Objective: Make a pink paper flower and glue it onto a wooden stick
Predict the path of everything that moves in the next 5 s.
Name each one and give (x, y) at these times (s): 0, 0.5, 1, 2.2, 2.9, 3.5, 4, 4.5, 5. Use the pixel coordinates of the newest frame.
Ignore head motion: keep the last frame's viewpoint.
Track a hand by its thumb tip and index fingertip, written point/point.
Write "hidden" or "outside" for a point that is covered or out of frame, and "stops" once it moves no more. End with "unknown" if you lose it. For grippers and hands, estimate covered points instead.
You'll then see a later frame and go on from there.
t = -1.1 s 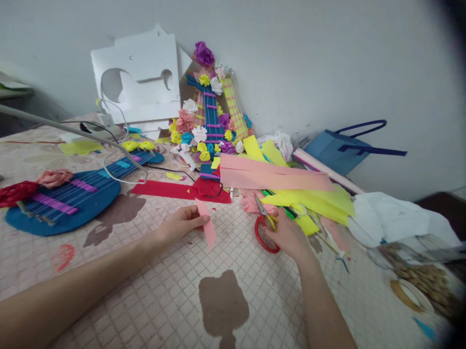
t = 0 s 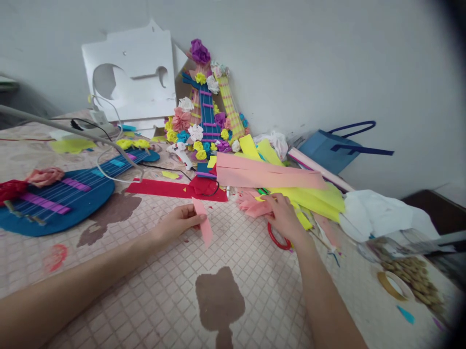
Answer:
pink paper petal: hidden (248, 198) (212, 215) (213, 227) (215, 220) (213, 224) (212, 226) (211, 227) hidden
right hand: (271, 214)/(264, 199) (252, 203)/(255, 204) (214, 223)/(214, 215) (211, 223)/(214, 227) (216, 217)/(220, 221) (213, 219)/(218, 223) (212, 220)/(217, 224) (209, 221)/(214, 224) (208, 224)/(210, 228)

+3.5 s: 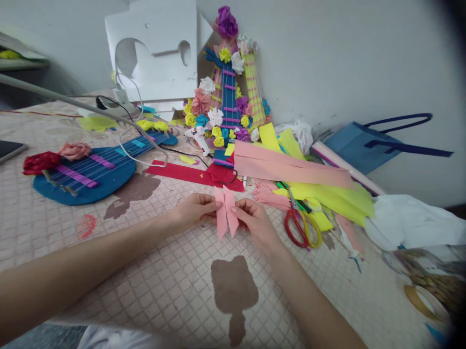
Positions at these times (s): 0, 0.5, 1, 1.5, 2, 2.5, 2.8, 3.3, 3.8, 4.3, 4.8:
pink paper petal stack: (221, 213) (219, 214) (220, 213) (219, 212) (215, 206) (213, 201) (212, 201) (209, 211) (202, 203) (202, 207) (201, 208)
left hand: (228, 204)/(227, 210) (226, 203)/(226, 209) (226, 202)/(224, 209) (225, 202)/(223, 207) (221, 196)/(220, 199) (214, 192)/(216, 194) (218, 193)/(220, 193) (223, 198)/(232, 203) (209, 188)/(218, 191) (210, 192)/(214, 196) (211, 195)/(216, 199)
right hand: (232, 207)/(236, 212) (231, 208)/(234, 212) (228, 209)/(232, 212) (225, 211)/(227, 216) (218, 216)/(218, 194) (224, 211)/(220, 194) (222, 208)/(220, 203) (210, 215)/(216, 222) (233, 205)/(232, 211) (277, 208)/(274, 209) (275, 210)/(272, 208)

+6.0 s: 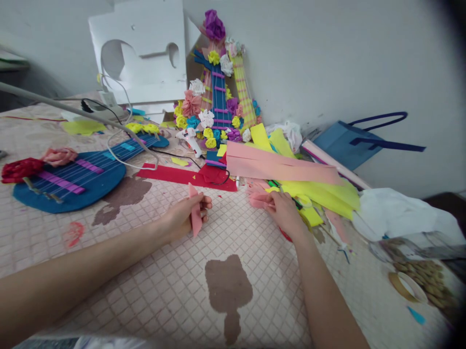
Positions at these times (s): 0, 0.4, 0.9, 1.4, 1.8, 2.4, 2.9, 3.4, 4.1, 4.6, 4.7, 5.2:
pink paper petal: (261, 198) (238, 204) (219, 211) (214, 212) (213, 209) (214, 211) (214, 211) (214, 210) (217, 213) (214, 213) (214, 213) (211, 210)
pink paper petal: hidden hidden hidden hidden hidden hidden (261, 192) (249, 201) (226, 214) (220, 217) (219, 218) hidden
left hand: (205, 196)/(209, 202) (215, 202)/(217, 204) (221, 213)/(221, 219) (217, 202)/(210, 208) (218, 206)/(211, 210) (219, 206)/(213, 210) (218, 207)/(212, 210) (217, 207)/(213, 210) (218, 208)/(218, 215) (218, 207)/(215, 215) (217, 207)/(215, 216) (216, 203)/(212, 212)
right hand: (270, 204)/(268, 203) (236, 206)/(240, 209) (228, 209)/(221, 221) (213, 220)/(221, 226) (260, 195)/(260, 197) (269, 200)/(266, 199) (271, 197)/(268, 198) (249, 201)/(250, 197) (225, 208)/(228, 212) (220, 210)/(223, 215) (220, 209)/(224, 215) (224, 207)/(221, 203)

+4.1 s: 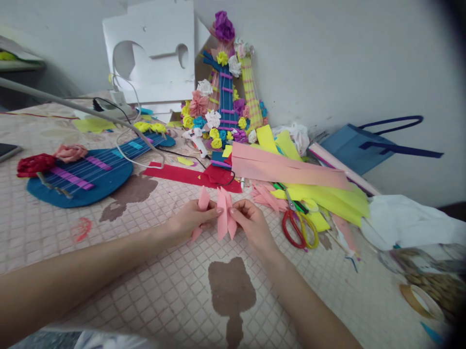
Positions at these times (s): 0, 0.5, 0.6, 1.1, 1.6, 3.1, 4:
pink paper petal: (221, 214) (219, 214) (218, 214) (215, 211) (211, 206) hidden hidden
left hand: (223, 209)/(222, 216) (223, 208)/(219, 216) (223, 208)/(220, 217) (221, 204)/(217, 212) (217, 199)/(214, 206) (210, 191)/(214, 194) (215, 201)/(219, 206)
right hand: (230, 210)/(233, 213) (225, 211)/(228, 216) (225, 210)/(228, 216) (229, 208)/(226, 204) (220, 214)/(217, 209) (222, 217)/(222, 224) (270, 199)/(271, 199)

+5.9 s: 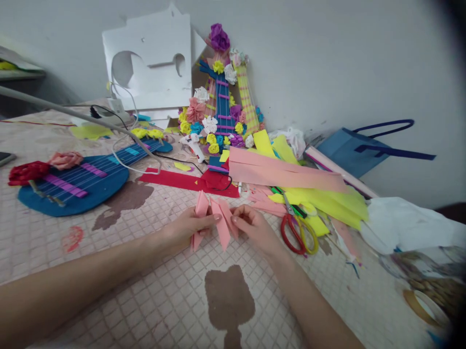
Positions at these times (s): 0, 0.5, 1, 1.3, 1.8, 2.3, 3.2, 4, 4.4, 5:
pink paper petal stack: (199, 219) (199, 217) (199, 215) (199, 215) (196, 213) (196, 214) (196, 212) (195, 213) (197, 214) (193, 212)
pink paper petal: (221, 224) (219, 221) (218, 222) (218, 222) (218, 218) (219, 220) (223, 224) (220, 221) (217, 223) (212, 214)
left hand: (221, 217)/(221, 220) (221, 216)/(218, 220) (220, 215)/(217, 220) (221, 216)/(217, 221) (220, 212)/(216, 213) (221, 214)/(217, 216) (222, 217)/(216, 214) (220, 212)/(213, 215) (221, 214)/(217, 217) (217, 207)/(205, 211)
right hand: (232, 217)/(236, 221) (227, 221)/(230, 223) (226, 223)/(230, 224) (225, 223)/(229, 224) (232, 214)/(233, 209) (229, 217)/(229, 214) (231, 214)/(236, 219) (230, 215)/(235, 221) (224, 219)/(228, 224) (211, 228)/(213, 199)

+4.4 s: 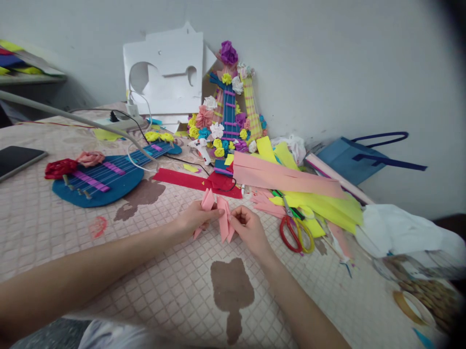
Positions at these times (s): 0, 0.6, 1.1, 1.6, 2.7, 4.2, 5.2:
pink paper petal stack: (205, 210) (202, 208) (199, 208) (205, 211) (217, 221) (222, 219) (212, 215)
pink paper petal: (223, 219) (219, 211) (217, 210) (222, 217) hidden hidden hidden
left hand: (226, 211)/(222, 214) (223, 205)/(212, 209) (220, 200)/(210, 205) (227, 209)/(221, 213) (230, 212)/(235, 214) (211, 219)/(215, 221) (201, 217)/(206, 212)
right hand: (229, 216)/(232, 221) (218, 223)/(220, 197) (216, 225)/(218, 201) (226, 217)/(225, 222) (217, 217)/(217, 216) (248, 201)/(234, 198) (225, 218)/(224, 222)

